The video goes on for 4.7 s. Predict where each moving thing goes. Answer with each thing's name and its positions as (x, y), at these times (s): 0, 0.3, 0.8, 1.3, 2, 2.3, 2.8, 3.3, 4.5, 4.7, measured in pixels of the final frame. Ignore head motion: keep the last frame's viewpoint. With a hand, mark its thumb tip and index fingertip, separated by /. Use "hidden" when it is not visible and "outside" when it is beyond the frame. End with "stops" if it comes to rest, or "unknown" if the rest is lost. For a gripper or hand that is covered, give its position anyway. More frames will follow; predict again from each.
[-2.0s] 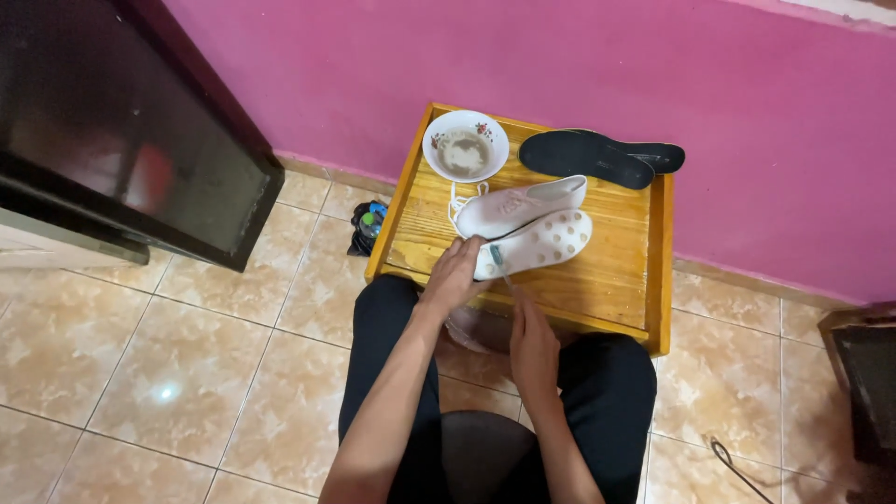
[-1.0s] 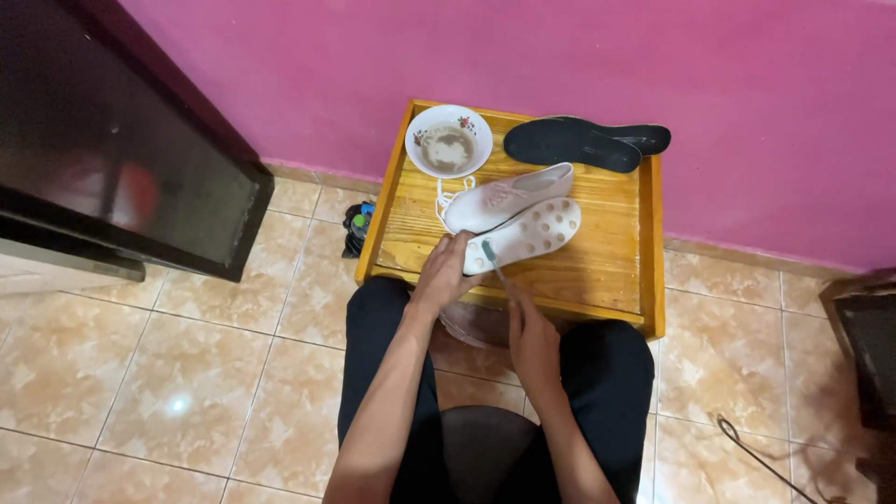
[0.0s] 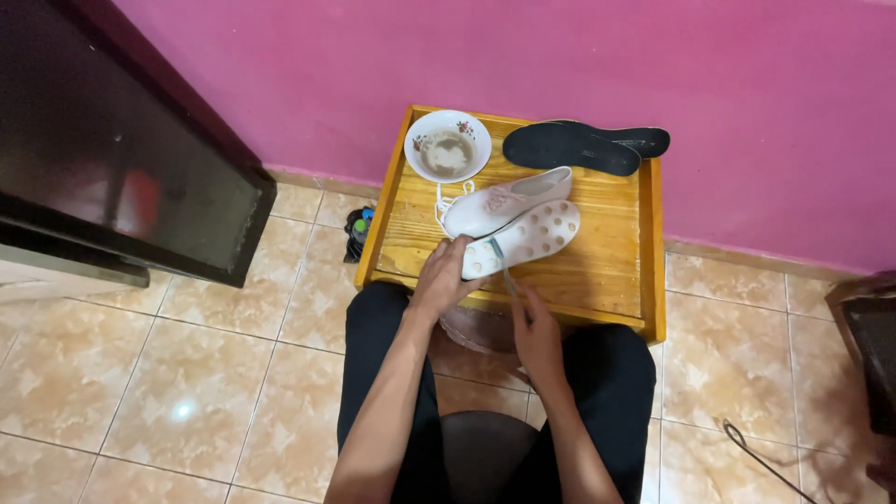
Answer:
green toothbrush: (507, 272) (504, 267) (501, 279) (495, 265) (496, 263) (498, 263) (507, 271) (508, 277) (480, 156) (479, 157)
right hand: (515, 296)/(511, 280) (512, 289)/(508, 272) (510, 302)/(505, 285) (505, 293)/(500, 267) (506, 291)/(504, 265) (508, 287)/(507, 265) (517, 284)/(513, 272) (514, 297)/(509, 280) (489, 156)/(498, 158) (486, 157)/(494, 156)

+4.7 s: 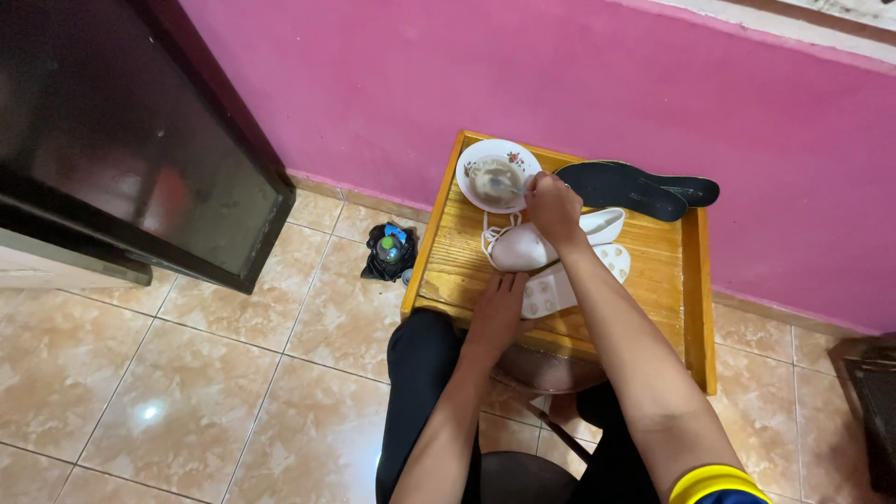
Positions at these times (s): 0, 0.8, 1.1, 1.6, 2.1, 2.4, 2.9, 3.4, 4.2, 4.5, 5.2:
green toothbrush: (521, 190) (571, 228) (557, 319) (555, 308) (552, 309) (546, 321) (541, 309) (549, 322) (551, 303) (546, 308) (537, 310)
right hand: (528, 191)/(536, 191) (582, 254)/(585, 252) (566, 349)/(566, 338) (564, 334)/(557, 327) (559, 338)/(554, 331) (559, 348)/(552, 339) (550, 338)/(546, 323) (563, 348)/(556, 338) (563, 328)/(556, 318) (556, 340)/(551, 327) (541, 340)/(540, 326)

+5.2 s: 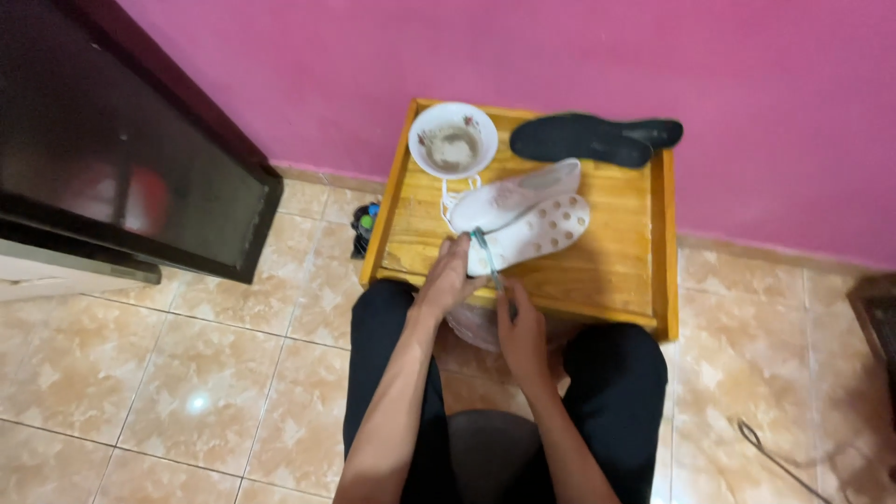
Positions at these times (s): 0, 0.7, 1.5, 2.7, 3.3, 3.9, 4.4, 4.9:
green toothbrush: (493, 266) (494, 270) (494, 278) (487, 270) (489, 265) (491, 272) (502, 279) (503, 282)
right hand: (498, 295)/(498, 282) (498, 297)/(497, 282) (500, 309)/(498, 298) (495, 298)/(491, 283) (496, 290)/(496, 277) (501, 297)/(498, 285) (511, 301)/(503, 293) (511, 307)/(509, 297)

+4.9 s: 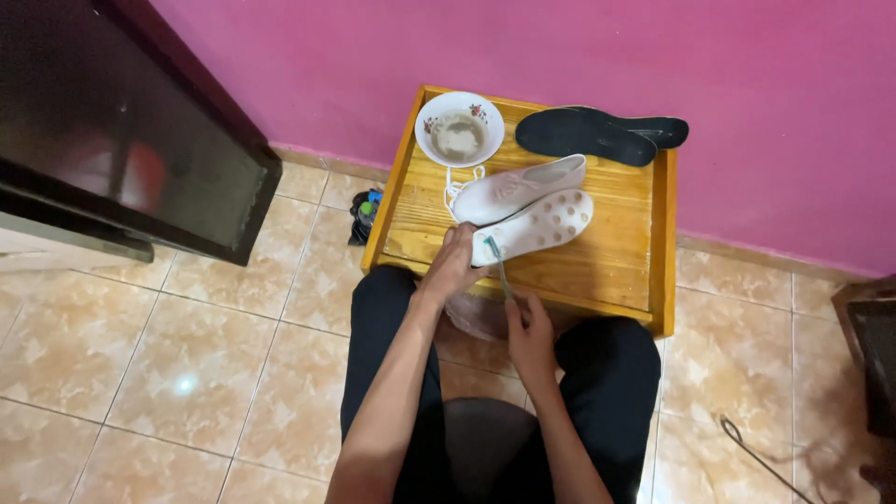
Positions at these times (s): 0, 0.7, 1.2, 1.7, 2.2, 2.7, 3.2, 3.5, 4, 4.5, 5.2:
green toothbrush: (503, 273) (499, 275) (498, 284) (520, 274) (512, 272) (513, 275) (519, 272) (525, 260) (522, 250) (497, 283) (492, 285)
right hand: (509, 298)/(508, 289) (505, 308)/(501, 293) (517, 314)/(512, 300) (540, 288)/(537, 279) (532, 280)/(527, 270) (533, 293)/(525, 285) (541, 295)/(536, 284) (550, 275)/(542, 264) (552, 264)/(539, 252) (512, 304)/(512, 295) (504, 304)/(497, 298)

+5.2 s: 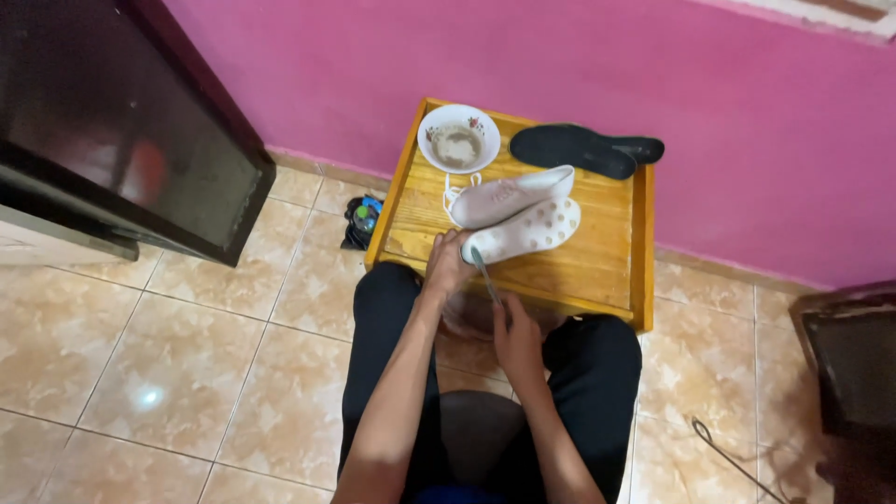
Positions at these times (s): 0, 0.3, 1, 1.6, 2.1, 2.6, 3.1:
green toothbrush: (489, 283) (494, 294) (513, 268) (514, 265) (507, 251) (511, 271) (502, 256)
right hand: (499, 301)/(493, 295) (504, 321)/(498, 311) (522, 288)/(516, 281) (521, 282)/(514, 279) (514, 272)/(511, 260) (520, 297)/(518, 283) (512, 283)/(507, 267)

